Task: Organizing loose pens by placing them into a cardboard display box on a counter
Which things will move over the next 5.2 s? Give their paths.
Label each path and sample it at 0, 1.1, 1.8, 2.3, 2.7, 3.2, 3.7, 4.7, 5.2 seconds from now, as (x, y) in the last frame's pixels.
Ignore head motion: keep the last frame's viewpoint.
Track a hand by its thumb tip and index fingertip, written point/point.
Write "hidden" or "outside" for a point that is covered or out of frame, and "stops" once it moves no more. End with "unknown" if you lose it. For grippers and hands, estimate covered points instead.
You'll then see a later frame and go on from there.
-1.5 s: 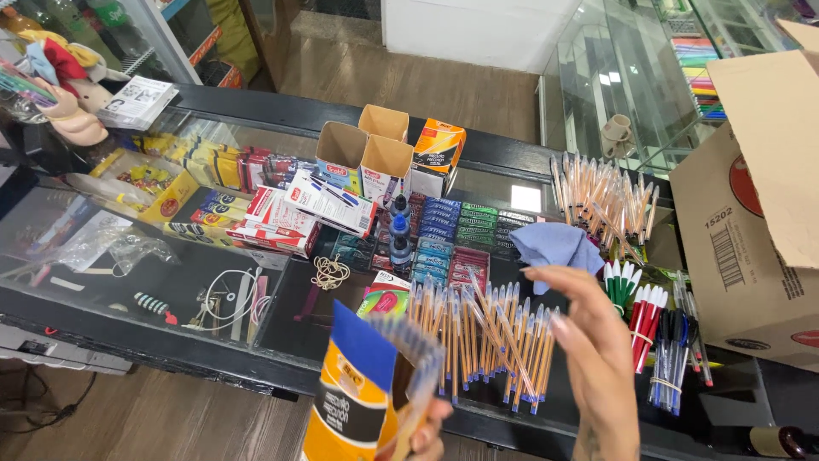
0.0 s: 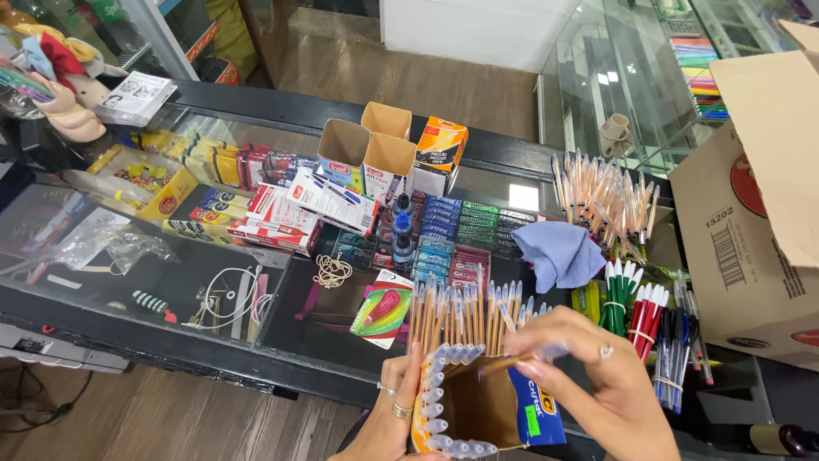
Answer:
orange BIC box with blue flap: (480, 403) (486, 409) (412, 367) (424, 361) (446, 334) (437, 339) (416, 355) (360, 338) (391, 333)
orange ballpoint pen: (518, 360) (493, 361) hidden hidden hidden hidden hidden hidden hidden
orange ballpoint pen: (520, 350) (520, 350) (520, 350) (512, 324) (587, 406) (439, 374) (402, 392) hidden hidden
left hand: (448, 452)/(414, 339) outside/(428, 346) (391, 404)/(398, 379) (430, 410)/(419, 348) (430, 378)/(388, 299) (422, 390)/(391, 307) (399, 404)/(372, 318) (353, 373)/(339, 328) (375, 374)/(346, 304)
right hand: (526, 363)/(510, 343) (489, 381)/(501, 359) (508, 330)/(515, 314) (515, 323)/(513, 315) (631, 429)/(619, 448) (473, 384)/(484, 326) (455, 380)/(447, 364) (481, 344)/(484, 330) (447, 306)/(455, 287)

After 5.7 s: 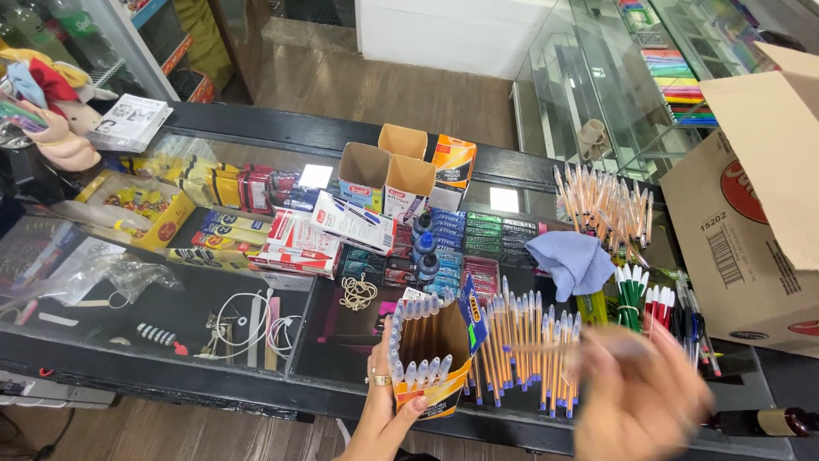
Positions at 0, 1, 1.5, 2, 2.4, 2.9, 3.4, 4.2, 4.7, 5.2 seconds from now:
orange BIC box with blue flap: (435, 352) (448, 367) (444, 366) (437, 356) (392, 351) (418, 363) (421, 371) (432, 390) (445, 394) (454, 398)
orange ballpoint pen: (563, 346) (484, 387) (467, 382) hidden hidden hidden hidden hidden hidden hidden
orange ballpoint pen: hidden hidden hidden hidden hidden hidden (526, 296) (452, 340) (460, 359) (457, 379)
left hand: (424, 387)/(386, 323) (437, 403)/(395, 332) (433, 407)/(389, 336) (426, 397)/(385, 328) (388, 386)/(362, 338) (402, 415)/(359, 342) (403, 429)/(361, 348) (410, 433)/(394, 347) unknown
right hand: (591, 353)/(653, 328) (491, 386)/(482, 366) (482, 385)/(473, 352) (476, 387)/(471, 370) (509, 338)/(504, 330) (459, 315)/(463, 313) (536, 282)/(566, 267) (449, 309)/(427, 306) (474, 329)/(459, 323) (476, 346)/(464, 352)

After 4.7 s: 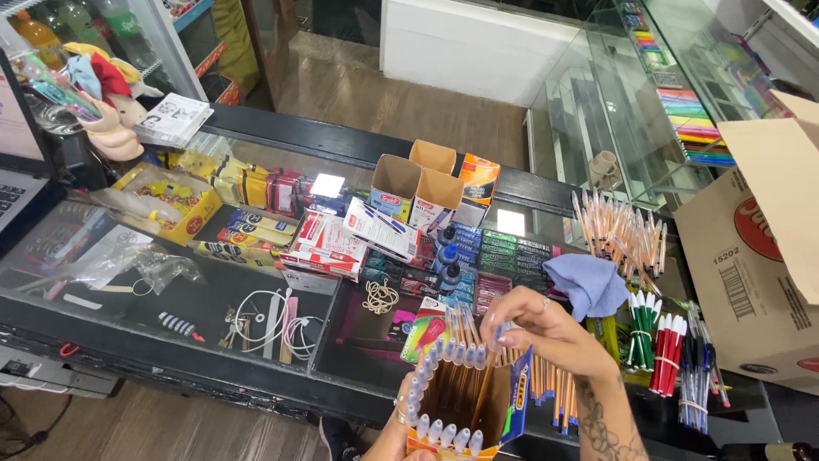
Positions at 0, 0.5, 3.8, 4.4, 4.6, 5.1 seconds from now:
orange BIC box with blue flap: (462, 401) (469, 407) (433, 405) (455, 407) (444, 405) (431, 400)
orange ballpoint pen: (490, 362) (488, 381) hidden hidden hidden hidden
bunch of orange pens: (563, 397) (563, 397) (614, 363) (587, 438) (526, 422) (491, 418)
right hand: (504, 334)/(490, 328) (508, 350)/(495, 355) (582, 345)/(593, 354) (536, 428)/(566, 423) (473, 399)/(501, 402) (438, 423)/(470, 403)

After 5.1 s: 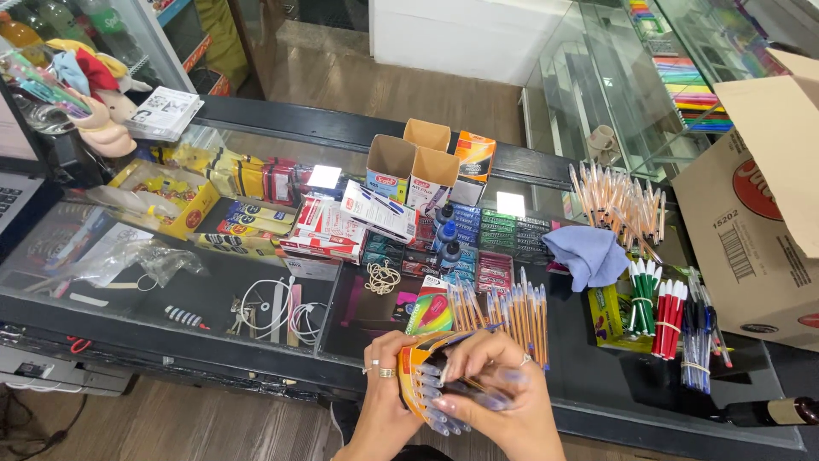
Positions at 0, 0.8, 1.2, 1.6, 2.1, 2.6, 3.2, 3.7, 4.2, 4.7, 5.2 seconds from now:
orange BIC box with blue flap: (433, 378) (425, 368) (438, 375) (434, 369) (434, 372) (443, 368) (429, 360) (433, 360) (428, 378) (416, 377) (407, 370)
bunch of orange pens: (522, 318) (522, 318) (537, 289) (581, 287) (577, 297) (603, 314) (537, 314) (495, 310) hidden hidden hidden
left hand: (444, 389)/(419, 340) (418, 379)/(394, 334) (435, 385)/(407, 337) (433, 386)/(403, 334) (432, 385)/(405, 334) (445, 380)/(418, 327) (429, 374)/(415, 330) (437, 374)/(413, 329) (432, 374)/(399, 339) (424, 375)/(392, 338) (409, 366)/(369, 333)
right hand: (438, 396)/(469, 375) (513, 326)/(554, 314) (527, 314)/(545, 312) (561, 295)/(557, 298) (544, 304)/(561, 305) (544, 374)/(577, 376) (448, 341)/(490, 319) (448, 359)/(477, 322) (465, 361)/(447, 358) (463, 404)/(461, 394) (482, 333)/(525, 319)

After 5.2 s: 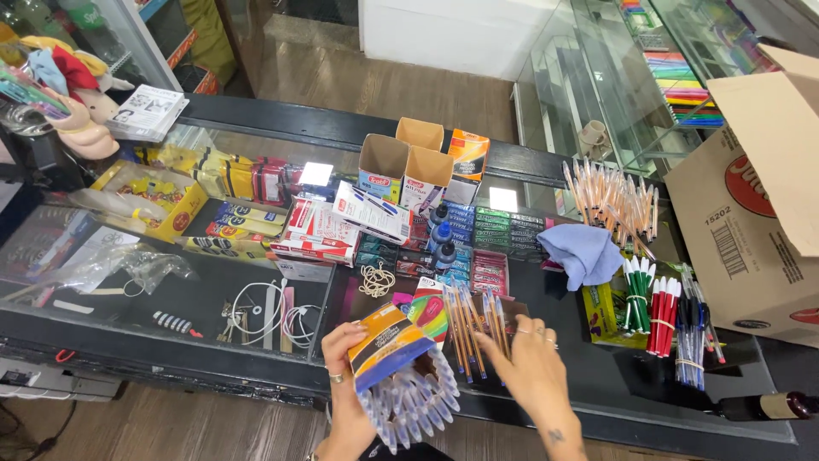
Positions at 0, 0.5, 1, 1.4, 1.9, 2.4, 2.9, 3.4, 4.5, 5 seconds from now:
orange BIC box with blue flap: (402, 374) (406, 382) (402, 379) (410, 378) (427, 372) (439, 388) (450, 378) (421, 365) (326, 252) (325, 254)
bunch of orange pens: (476, 330) (475, 302) (531, 316) (528, 332) (587, 350) (502, 377) hidden hidden hidden hidden
left hand: (404, 370)/(362, 337) (408, 376)/(368, 342) (408, 380)/(367, 341) (418, 381)/(375, 340) (429, 374)/(392, 335) (449, 390)/(426, 342) (458, 403)/(426, 338) (424, 377)/(398, 341) (340, 294)/(308, 246) (301, 336)/(236, 301)
right hand: (477, 334)/(520, 318) (479, 318)/(504, 307) (505, 312)/(512, 313) (499, 321)/(514, 319) (563, 349)/(591, 353) (496, 395)/(456, 394) (449, 377)/(453, 284) (511, 321)/(496, 301) (486, 180)/(504, 169) (498, 155)/(504, 158)

